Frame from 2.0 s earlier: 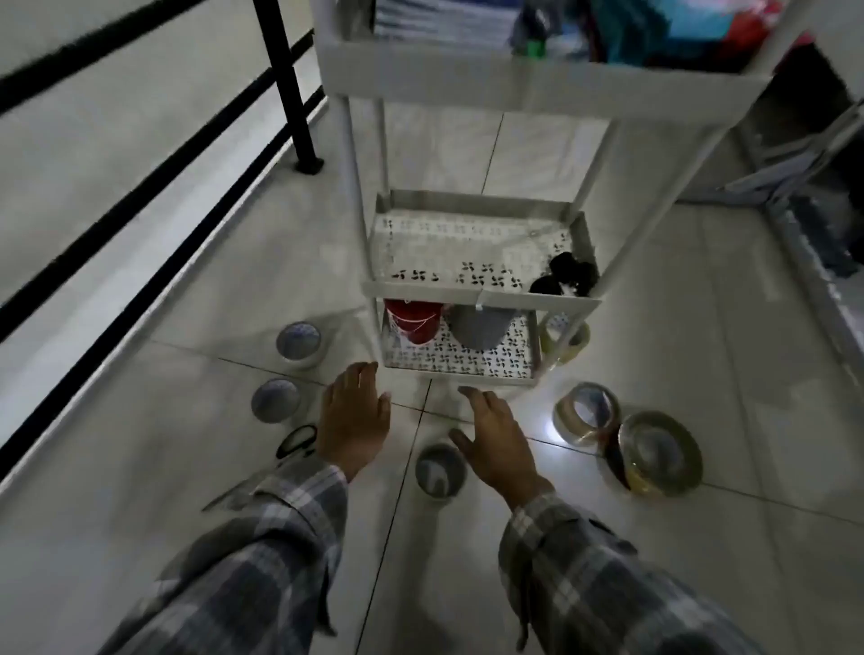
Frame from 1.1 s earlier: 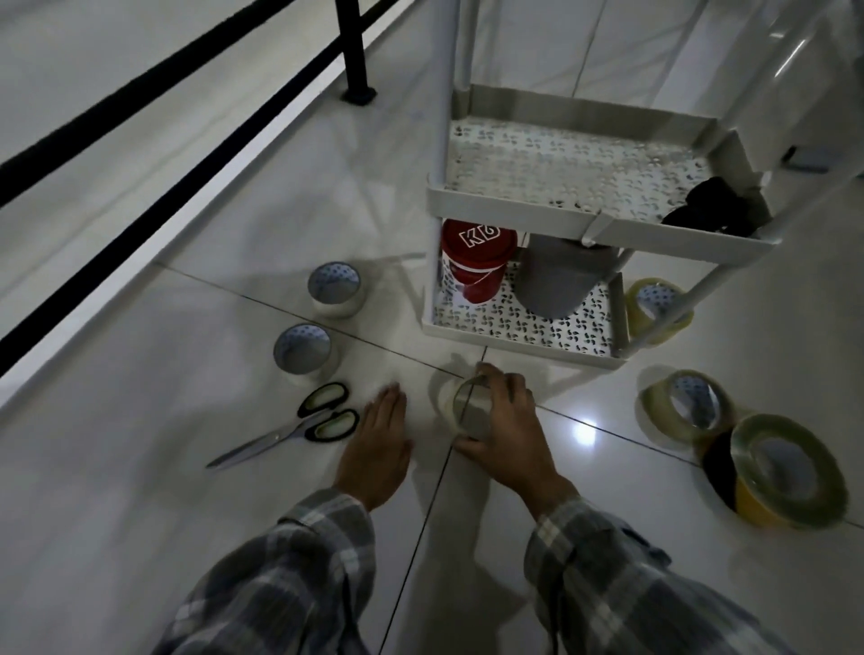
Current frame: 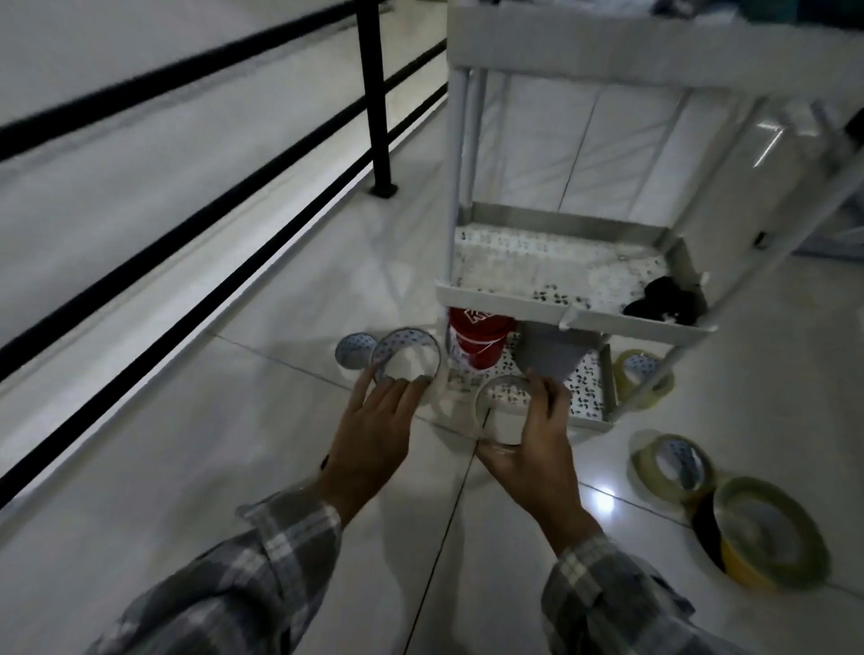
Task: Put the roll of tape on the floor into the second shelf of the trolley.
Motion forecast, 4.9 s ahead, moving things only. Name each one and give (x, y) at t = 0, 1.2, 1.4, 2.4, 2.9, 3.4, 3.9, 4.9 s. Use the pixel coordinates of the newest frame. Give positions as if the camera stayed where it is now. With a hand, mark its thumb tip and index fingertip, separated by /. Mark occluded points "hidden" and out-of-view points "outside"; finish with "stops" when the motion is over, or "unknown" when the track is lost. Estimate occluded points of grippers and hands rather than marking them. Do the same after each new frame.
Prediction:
pale clear tape roll: (505, 411) (611, 265) (586, 251) (547, 231) stops
thin whitish tape roll: (406, 361) (488, 222) stops
thin whitish tape roll: (356, 354) (356, 354) (356, 354) (356, 354) (357, 351) (375, 358) (493, 282) (485, 263)
left hand: (399, 407)/(415, 378) (497, 244)/(501, 211) (525, 307)/(505, 275) (507, 328)/(502, 274) (372, 390)/(366, 353) (374, 395)/(384, 372) (486, 327)/(492, 301) (454, 216)/(450, 191)
right hand: (477, 441)/(524, 368) (582, 288)/(672, 215) (564, 267)/(632, 201) (534, 259)/(560, 220) (482, 283)/(489, 267) (482, 286)/(487, 266) (530, 251)/(519, 235) (480, 284)/(492, 239)

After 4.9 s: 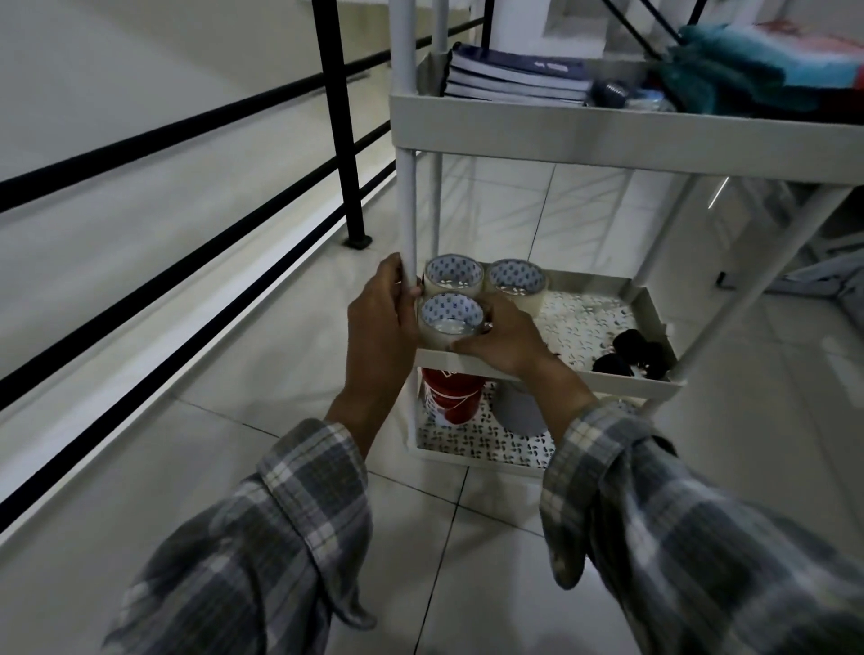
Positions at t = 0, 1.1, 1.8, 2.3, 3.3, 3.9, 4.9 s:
yellowish tape roll: hidden (667, 523) (656, 491) (608, 319) (578, 295) (585, 299) (585, 299)
yellowish tape roll: (623, 424) (623, 424) (623, 424) (623, 424) (623, 424) (623, 424) (687, 455)
left hand: (412, 281)/(408, 256) (598, 397)/(580, 350) (594, 396)/(575, 357) (532, 360)/(493, 312) (530, 358)/(491, 316) (618, 384)/(597, 344) (629, 393)/(605, 341)
right hand: (445, 345)/(456, 298) (664, 525)/(674, 494) (663, 484)/(659, 486) (620, 348)/(616, 310) (598, 317)/(591, 278) (676, 478)/(673, 444) (687, 475)/(692, 460)

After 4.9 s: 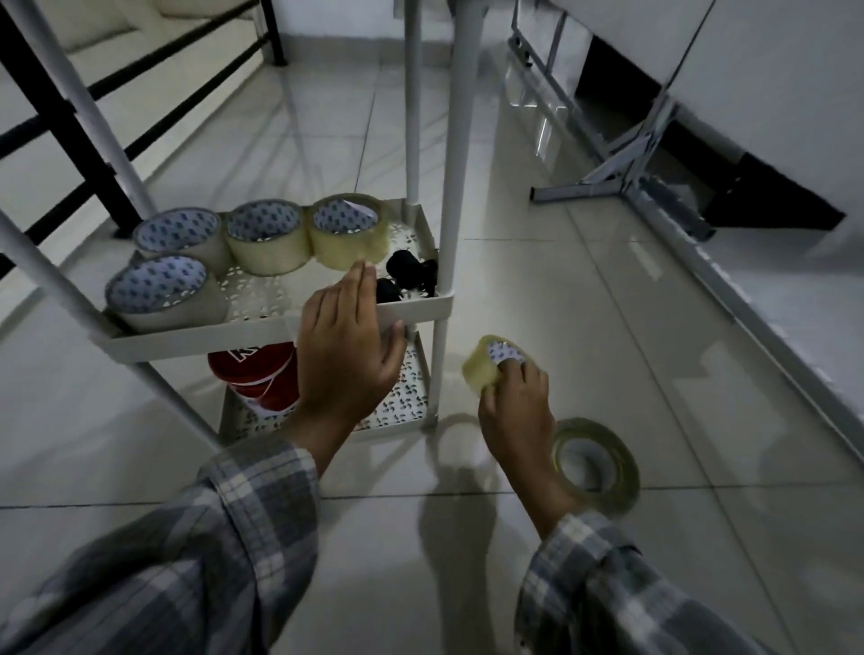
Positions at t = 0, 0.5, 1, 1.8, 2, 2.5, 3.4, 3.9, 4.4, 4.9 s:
yellowish tape roll: (495, 366) (426, 379) (274, 261) (273, 270) (270, 276) (268, 290) stops
black and yellow hazard tape roll: (591, 467) (591, 467) (591, 467) (591, 467) (591, 467) (591, 467) (581, 471) (564, 464) (476, 428) (291, 339)
left hand: (400, 320)/(366, 269) (411, 403)/(414, 355) (266, 294)/(262, 256) (256, 305)/(276, 267) (253, 306)/(266, 277) (316, 289)/(302, 241) (418, 342)/(376, 282) (418, 342)/(374, 282) (401, 329)/(376, 271) (237, 294)/(256, 320)
right hand: (495, 386)/(500, 369) (479, 347)/(447, 336) (391, 364)/(369, 282) (391, 371)/(369, 289) (390, 371)/(370, 289) (388, 379)/(367, 284) (541, 472)/(575, 454) (521, 483)/(537, 470) (452, 443)/(475, 434) (275, 415)/(304, 271)

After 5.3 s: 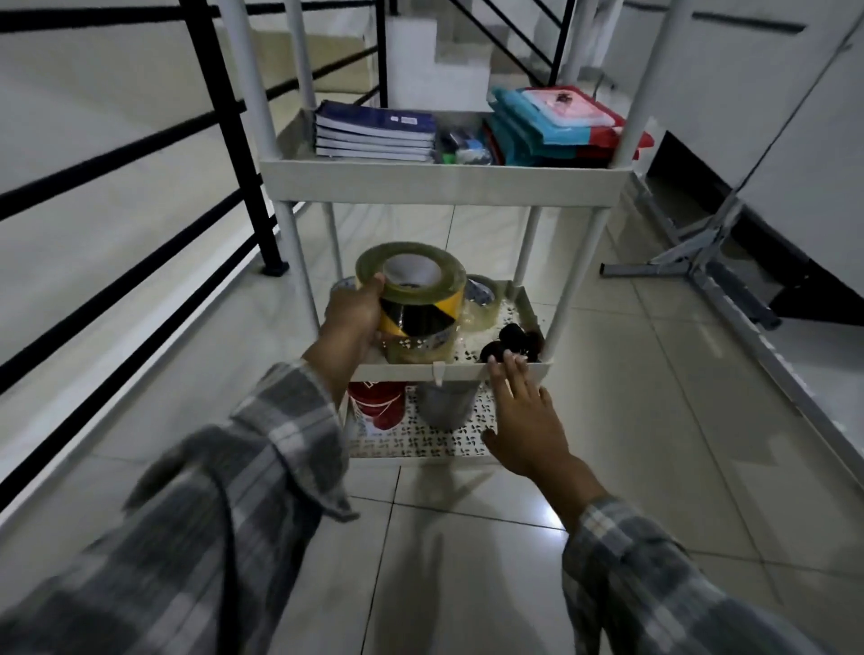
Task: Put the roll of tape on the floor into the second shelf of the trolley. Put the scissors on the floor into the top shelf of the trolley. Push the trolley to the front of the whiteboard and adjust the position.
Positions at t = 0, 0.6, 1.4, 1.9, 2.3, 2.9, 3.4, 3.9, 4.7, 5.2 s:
scissors with black and green handles: hidden hidden (219, 598) (240, 592) (325, 488) (428, 269) (504, 72) (426, 137) (420, 148) (463, 118)
left hand: (381, 270)/(381, 288) (392, 281)/(361, 285) (289, 570)/(246, 531) (292, 580)/(264, 531) (378, 502)/(347, 435) (449, 275)/(392, 194) (266, 138)/(280, 166) (262, 132)/(280, 153) (264, 135)/(278, 148) outside
right hand: (483, 424)/(496, 351) (495, 428)/(498, 352) (421, 428)/(433, 356) (416, 417)/(434, 355) (419, 426)/(430, 350) (481, 280)/(469, 219) (559, 62)/(578, 15) (468, 129)/(496, 118) (470, 125)/(463, 111) outside

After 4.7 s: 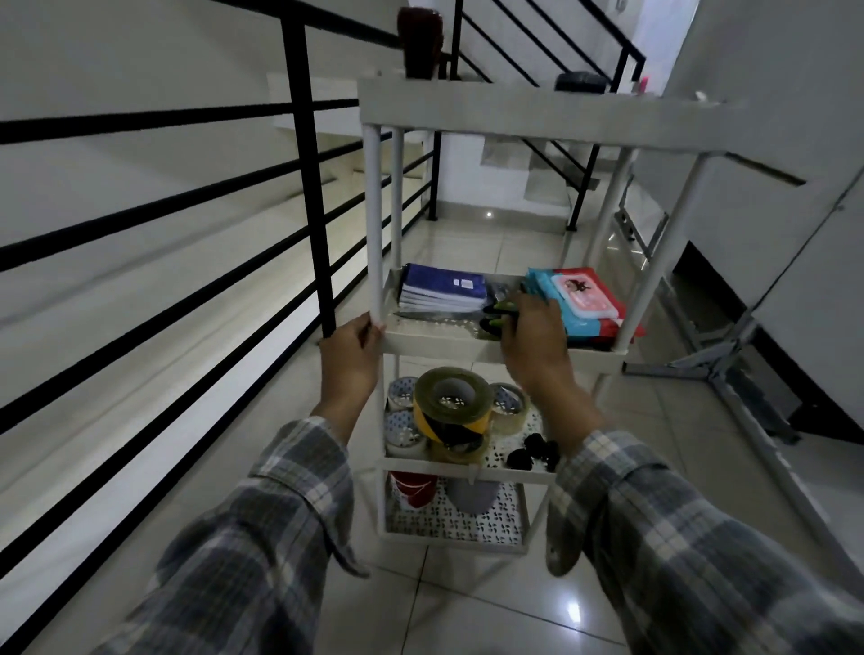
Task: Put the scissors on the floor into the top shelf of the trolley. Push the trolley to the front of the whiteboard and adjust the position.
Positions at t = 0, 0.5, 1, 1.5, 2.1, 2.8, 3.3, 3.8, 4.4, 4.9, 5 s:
scissors with black and green handles: (475, 317) (507, 299) stops
white tiered trolley: (497, 338) (497, 338) (495, 341) (526, 359) (548, 364) (567, 385) (566, 393) (566, 381) (596, 399) (640, 410) (646, 413)
red-handled stamp: (423, 38) (423, 38) (423, 38) (423, 38) (423, 38) (423, 38) (537, 154) (715, 260) stops
left hand: (377, 317)/(382, 320) (337, 119)/(360, 160) (368, 71)/(387, 116) (391, 77)/(406, 107) (451, 82)/(468, 92) (492, 73)/(507, 44) (520, 61)/(535, 58) (489, 54)/(504, 53) (554, 75)/(572, 72) (647, 91)/(682, 81) (657, 95)/(693, 83)
right hand: (512, 314)/(508, 299) (666, 164)/(666, 179) (705, 87)/(713, 115) (737, 107)/(730, 127) (735, 135)/(772, 137) (714, 151)/(786, 78) (714, 158)/(779, 90) (697, 158)/(775, 81) (724, 152)/(859, 68) (747, 159)/outside (753, 161)/outside

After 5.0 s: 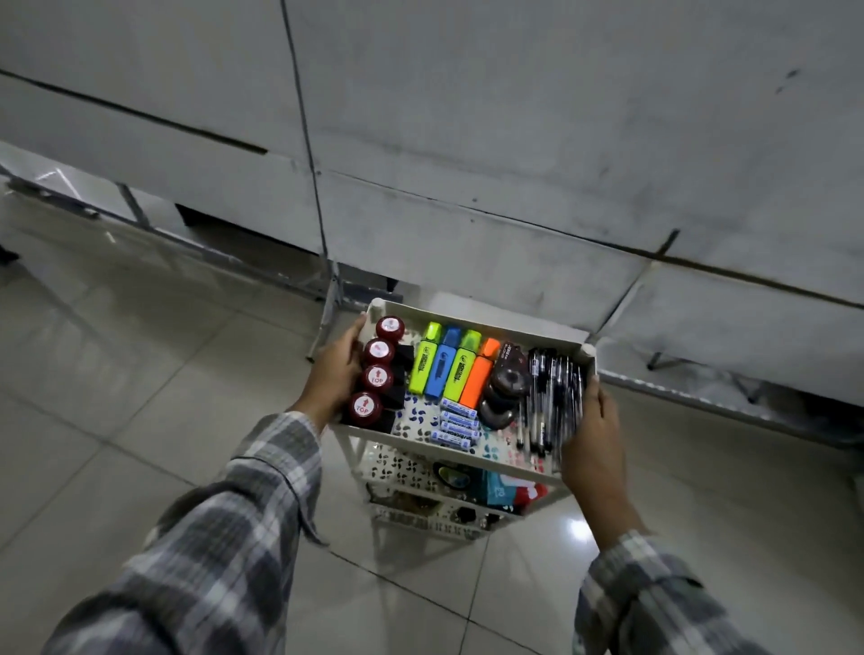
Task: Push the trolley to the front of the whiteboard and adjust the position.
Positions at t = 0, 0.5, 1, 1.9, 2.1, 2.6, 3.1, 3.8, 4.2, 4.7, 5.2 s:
white tiered trolley: (456, 431) (452, 403) (460, 375) (451, 324) (447, 320) (443, 307) (463, 288) (466, 263) (451, 246) (449, 231) (462, 229)
left hand: (364, 345)/(363, 310) (363, 336)/(357, 298) (364, 311)/(359, 293) (387, 240)/(395, 226) (388, 238)/(399, 224) (369, 247)/(373, 232) (389, 235)/(387, 219) (419, 188)/(423, 178) (402, 180)/(408, 171) (386, 184)/(389, 172) (407, 175)/(412, 162)
right hand: (579, 439)/(598, 369) (575, 388)/(574, 324) (568, 317)/(570, 300) (566, 316)/(567, 307) (564, 312)/(569, 298) (553, 270)/(552, 264) (567, 247)/(562, 238) (566, 262)/(573, 251) (544, 243)/(553, 236) (540, 198)/(539, 189) (553, 201)/(553, 193)

